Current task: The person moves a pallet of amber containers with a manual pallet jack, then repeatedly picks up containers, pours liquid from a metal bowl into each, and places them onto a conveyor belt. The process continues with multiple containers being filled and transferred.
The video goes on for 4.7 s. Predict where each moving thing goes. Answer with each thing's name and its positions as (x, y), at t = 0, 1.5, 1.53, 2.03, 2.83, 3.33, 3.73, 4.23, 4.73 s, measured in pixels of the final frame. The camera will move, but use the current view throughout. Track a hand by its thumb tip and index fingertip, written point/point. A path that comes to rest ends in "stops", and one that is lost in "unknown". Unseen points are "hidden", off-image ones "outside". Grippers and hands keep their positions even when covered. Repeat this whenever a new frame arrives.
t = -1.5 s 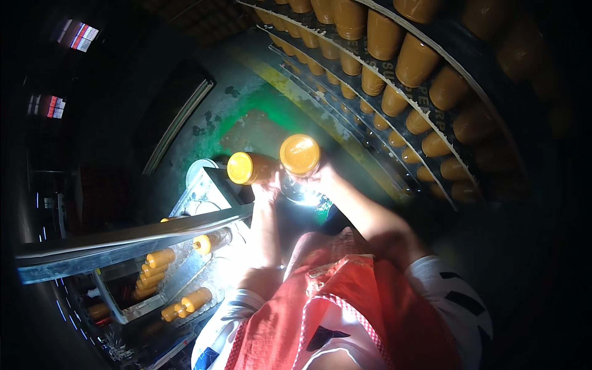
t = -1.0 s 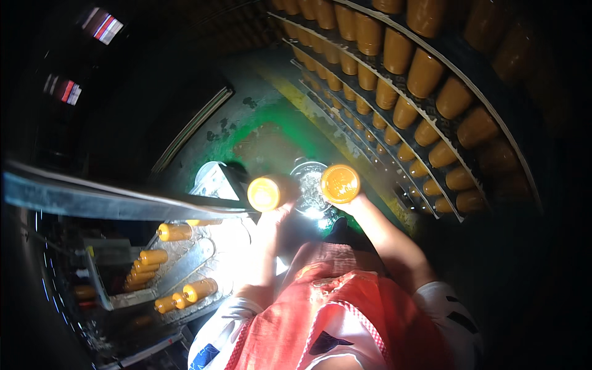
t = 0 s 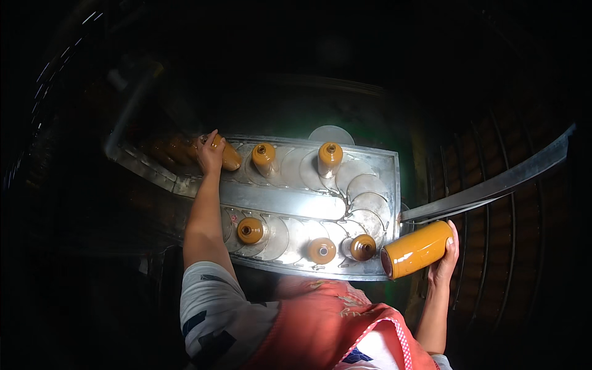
amber bottle: hidden hidden hidden hidden (435, 188) (424, 199) (344, 285) (205, 116) (162, 111)
amber bottle: hidden hidden hidden hidden (486, 241) (472, 259) (442, 345) (370, 315) (244, 115)

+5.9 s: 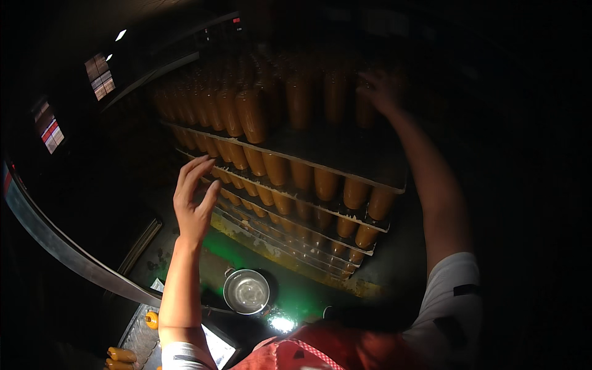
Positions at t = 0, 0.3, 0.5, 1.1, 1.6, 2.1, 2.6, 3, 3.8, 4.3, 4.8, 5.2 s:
amber bottle: (299, 102) (299, 102) (292, 108) (216, 225) (197, 270) (187, 277) (215, 338) outside hidden hidden hidden hidden
amber bottle: (367, 104) (367, 104) (361, 100) (256, 199) (219, 244) (216, 248) (251, 285) (237, 340) (95, 361) (95, 365) hidden hidden
left hand: (219, 184)/(213, 163) (297, 97)/(293, 81) (307, 99)/(303, 85) (189, 217)/(191, 214) (188, 273)/(202, 267) (185, 273)/(197, 268) (191, 320)/(207, 318) outside outside outside unknown
right hand: (358, 89)/(361, 73) (343, 96)/(345, 84) (348, 100)/(349, 88) (295, 176)/(285, 173) (225, 242)/(215, 251) (218, 248)/(210, 254) (256, 272)/(244, 278) (235, 311)/(228, 319) (112, 351)/(102, 343) (111, 357)/(102, 350) unknown

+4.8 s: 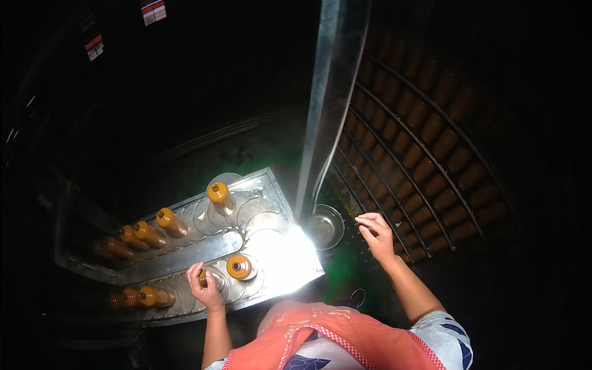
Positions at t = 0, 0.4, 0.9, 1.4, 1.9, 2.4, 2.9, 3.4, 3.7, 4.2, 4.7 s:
amber bottle: hidden (486, 137) (486, 137) (487, 142) (441, 156) (335, 179) (319, 178) (322, 255) (240, 295) (97, 213) (75, 204)
amber bottle: hidden hidden (505, 165) (500, 175) (482, 180) (374, 182) (364, 188) (383, 257) (378, 271) (297, 255) (165, 192)
left hand: (208, 274)/(202, 264) (376, 197)/(381, 189) (491, 139)/(492, 129) (487, 151)/(492, 143) (438, 138)/(431, 127) (334, 178)/(340, 182) (316, 177)/(326, 179) (310, 227)/(322, 231) (208, 266)/(219, 262) (95, 199)/(85, 191) (121, 246)/(122, 229)
right hand: (361, 229)/(357, 220) (487, 208)/(489, 197) (506, 156)/(511, 150) (504, 168)/(508, 163) (504, 178)/(500, 171) (387, 174)/(377, 172) (369, 178)/(362, 175) (383, 250)/(376, 244) (378, 264)/(369, 259) (316, 220)/(305, 215) (155, 198)/(151, 183)

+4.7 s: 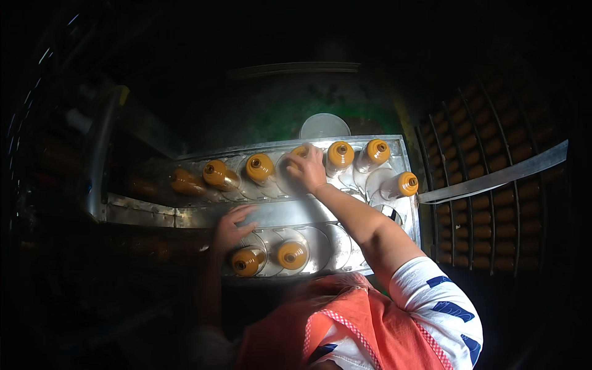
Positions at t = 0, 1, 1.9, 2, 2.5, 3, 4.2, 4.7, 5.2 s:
amber bottle: (542, 159) (542, 159) (542, 159) (556, 185) (551, 186) (467, 186) (421, 263) (232, 150) (207, 139)
amber bottle: (557, 195) (557, 195) (557, 195) hidden hidden (522, 219) (465, 263) (464, 250) (444, 220)
left hand: (257, 226)/(256, 207) (447, 240)/(453, 233) unknown
right hand: (290, 170)/(288, 155) (511, 289)/(514, 283) unknown

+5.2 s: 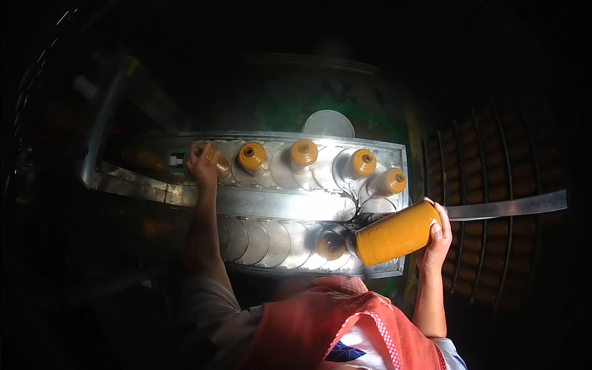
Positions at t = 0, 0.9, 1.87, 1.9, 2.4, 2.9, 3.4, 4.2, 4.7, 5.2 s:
amber bottle: (213, 161) (167, 159) hidden hidden hidden hidden hidden hidden hidden hidden
amber bottle: (398, 233) (271, 153) hidden hidden hidden hidden hidden hidden hidden hidden
amber bottle: (541, 221) (541, 221) (541, 221) (541, 221) (541, 221) (537, 238) (513, 213) (431, 184) (442, 241) (359, 184)
amber bottle: hidden hidden (543, 272) (543, 272) (543, 272) (544, 274) (542, 273) (481, 215) (474, 261) (451, 289)
left hand: (215, 154)/(208, 142) (235, 148)/(228, 135) (536, 255)/(539, 252) (541, 254)/(544, 251) (550, 251)/(556, 244) (548, 254)/(555, 251) (547, 233)/(547, 217) (446, 189)/(450, 195) (454, 221)/(456, 225) (369, 163)/(356, 146)
right hand: (435, 224)/(432, 203) (270, 174)/(265, 156) (513, 302)/(518, 297) (515, 303)/(520, 299) (549, 273)/(554, 270) (547, 272)/(552, 271) (548, 281)/(550, 276) (483, 214)/(479, 207) (474, 254)/(473, 245) (458, 276)/(453, 270)

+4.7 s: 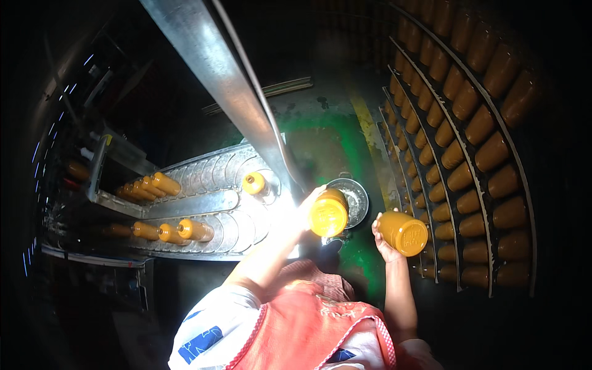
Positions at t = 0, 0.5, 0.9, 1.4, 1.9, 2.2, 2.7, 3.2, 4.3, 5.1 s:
amber bottle: (329, 212) (168, 179) (177, 176) (149, 169) hidden hidden hidden hidden hidden hidden
amber bottle: (402, 232) (352, 275) (180, 175) (170, 165) hidden hidden hidden hidden hidden hidden
amber bottle: hidden hidden hidden hidden hidden hidden hidden hidden (361, 159) (284, 239)
amber bottle: hidden hidden hidden hidden hidden hidden hidden hidden (404, 165) (401, 261)
left hand: (315, 184)/(331, 188) (158, 166)/(156, 160) (186, 174)/(182, 165) (170, 184)/(169, 176) (397, 225)/(407, 222) (540, 191)/(548, 183) unknown
right hand: (406, 222)/(397, 209) (373, 256)/(360, 249) (192, 182)/(189, 169) (190, 183)/(186, 177) (428, 250)/(428, 240) (519, 280)/(523, 273) unknown

